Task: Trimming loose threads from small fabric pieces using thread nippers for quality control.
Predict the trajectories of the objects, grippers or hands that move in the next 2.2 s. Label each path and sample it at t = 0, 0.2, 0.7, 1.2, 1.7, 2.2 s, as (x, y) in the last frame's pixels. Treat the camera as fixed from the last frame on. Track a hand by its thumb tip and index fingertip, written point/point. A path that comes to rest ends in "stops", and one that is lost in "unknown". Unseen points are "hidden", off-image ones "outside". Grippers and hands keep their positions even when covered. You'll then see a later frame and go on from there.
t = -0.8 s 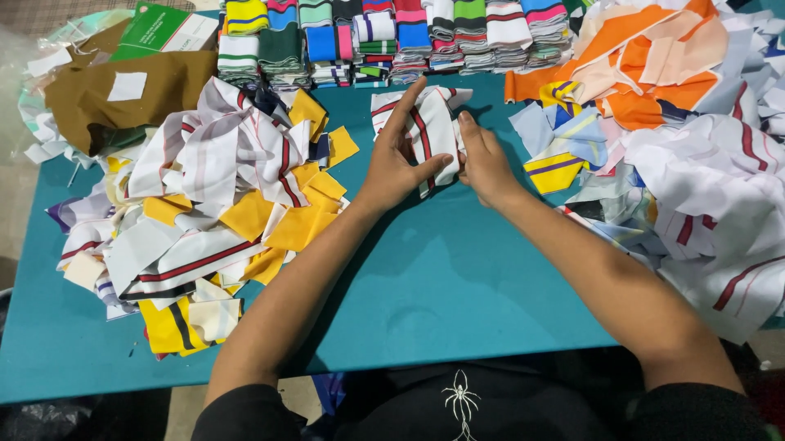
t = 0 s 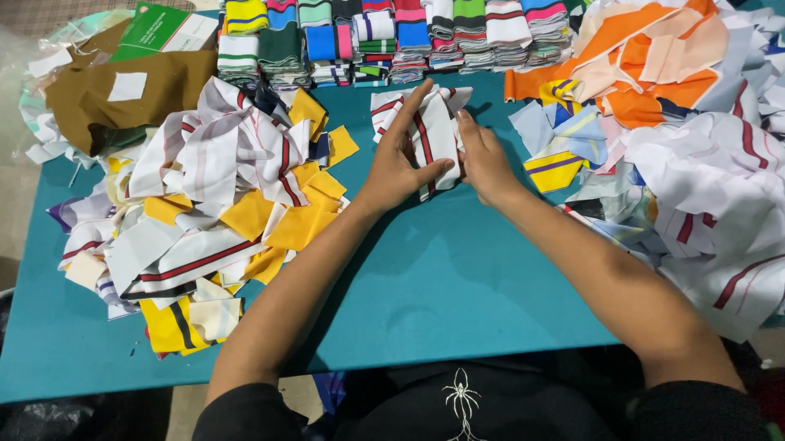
white fabric piece with red stripes: (428, 135) (425, 133) (418, 139) (434, 131) (447, 84) (451, 136)
thread nippers with white-wrapped handle: hidden hidden (467, 128) (485, 109) (532, 65) (496, 82)
left hand: (454, 161)/(429, 85) (447, 153)/(418, 78) (405, 113)/(414, 83) (421, 121)/(419, 87) (429, 88)/(430, 14) (434, 110)/(436, 66)
right hand: (461, 114)/(458, 123) (458, 117)/(455, 123) (434, 131)/(444, 112) (454, 123)/(461, 110) (494, 95)/(495, 80) (469, 115)/(464, 98)

